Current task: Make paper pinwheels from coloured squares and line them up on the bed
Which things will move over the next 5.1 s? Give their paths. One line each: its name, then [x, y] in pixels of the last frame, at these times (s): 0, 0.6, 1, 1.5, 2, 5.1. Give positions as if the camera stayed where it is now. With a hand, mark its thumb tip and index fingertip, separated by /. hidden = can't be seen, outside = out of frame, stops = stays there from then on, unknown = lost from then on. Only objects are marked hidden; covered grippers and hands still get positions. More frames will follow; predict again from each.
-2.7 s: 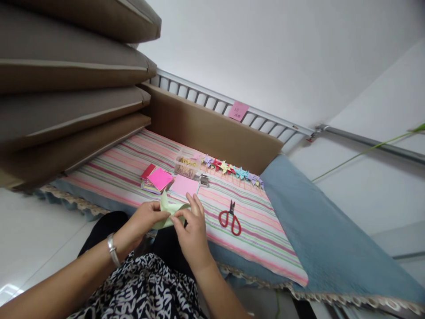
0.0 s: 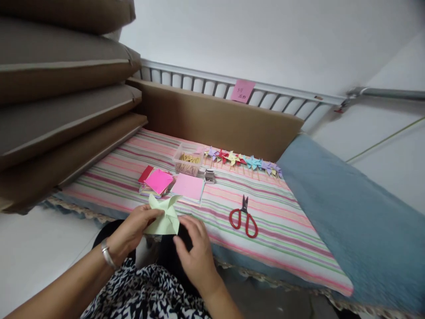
light green paper pinwheel: [163, 215] [175, 216] [180, 221] [175, 221] [174, 218] hidden
left hand: [168, 212]/[168, 211] [181, 213]/[181, 212] [184, 218]/[184, 218] stops
right hand: [181, 236]/[178, 217] [194, 238]/[185, 230] [198, 243]/[189, 237] [186, 228]/[183, 230] [186, 221]/[182, 222] [204, 176]/[207, 175]

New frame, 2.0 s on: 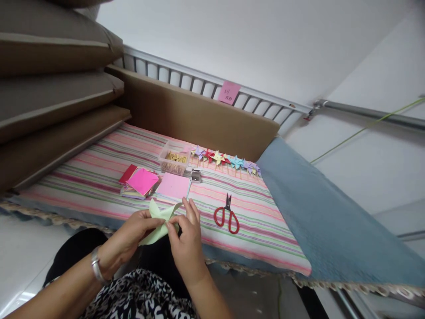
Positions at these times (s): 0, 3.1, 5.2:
right hand: [172, 224]/[168, 226] [191, 175]/[193, 174] [190, 175]/[193, 173]

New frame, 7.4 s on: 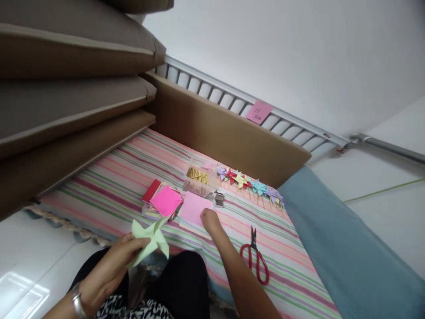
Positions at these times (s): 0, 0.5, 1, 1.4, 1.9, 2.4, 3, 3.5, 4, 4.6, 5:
light green paper pinwheel: [151, 240] [176, 247] [191, 267] [195, 278] [199, 290] [202, 303] [203, 302] [194, 291] [196, 298] [198, 309] [196, 303]
left hand: [154, 238]/[157, 242] [180, 242]/[182, 237] [203, 268]/[199, 253] [210, 285]/[207, 268] [208, 292]/[206, 286] [221, 316]/[212, 295] [219, 311]/[214, 288] [207, 304]/[196, 283] [206, 312]/[200, 284] outside/[214, 292] [209, 311]/[207, 285]
right hand: [197, 210]/[199, 209] [203, 254]/[198, 258] [204, 277]/[199, 278] [206, 287]/[203, 289] [212, 302]/[210, 303] [209, 304]/[210, 309] [211, 302]/[211, 304] [201, 298]/[205, 296] [204, 304]/[207, 304] [205, 309]/[208, 310] [201, 307]/[204, 306]

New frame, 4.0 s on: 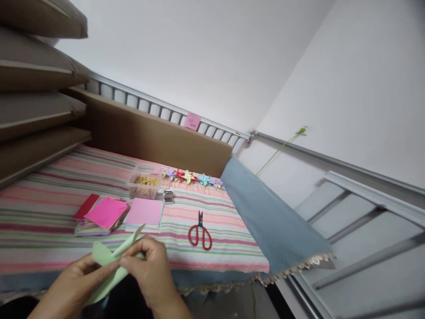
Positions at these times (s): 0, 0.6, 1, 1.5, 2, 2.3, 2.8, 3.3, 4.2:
light green paper pinwheel: [116, 261] [114, 263] [114, 262] [112, 262] [111, 263] [109, 264] [107, 264] [101, 267] [91, 258]
left hand: [125, 266]/[124, 253] [126, 260]/[130, 248] [122, 260]/[128, 248] [123, 260]/[127, 247] [121, 261]/[125, 250] [119, 262]/[123, 252] [119, 261]/[124, 250] [111, 261]/[115, 254] [99, 253]/[104, 250]
right hand: [123, 261]/[124, 258] [123, 263]/[124, 261] [120, 264]/[121, 261] [119, 263]/[120, 262] [118, 264]/[119, 262] [117, 264]/[118, 263] [121, 262]/[122, 258] [119, 266]/[126, 248] [142, 244]/[142, 244]

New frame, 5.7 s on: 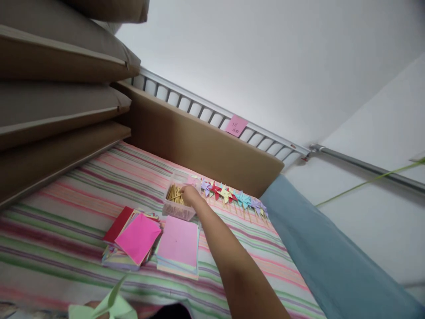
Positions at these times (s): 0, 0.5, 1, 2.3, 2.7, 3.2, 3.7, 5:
thin wooden stick: hidden hidden [184, 240] outside hidden hidden hidden hidden
right hand: [177, 192]/[178, 189] [174, 191]/[175, 188] [178, 226]/[177, 228] outside unknown

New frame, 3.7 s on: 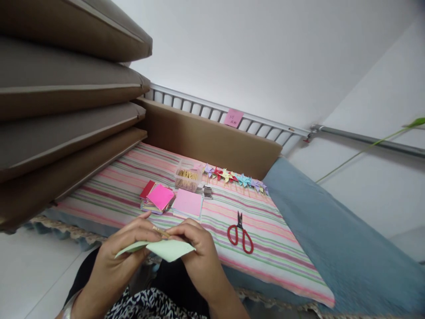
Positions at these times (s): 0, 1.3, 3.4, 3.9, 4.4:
light green paper pinwheel: [161, 249] [156, 249] [153, 249] [154, 249] [152, 221]
thin wooden stick: [169, 237] [163, 237] [157, 239] [157, 239] [169, 241]
right hand: [169, 237]/[161, 235] [169, 239]/[158, 235] [163, 242]/[160, 236] [163, 245]/[160, 238] [175, 253]/[170, 249]

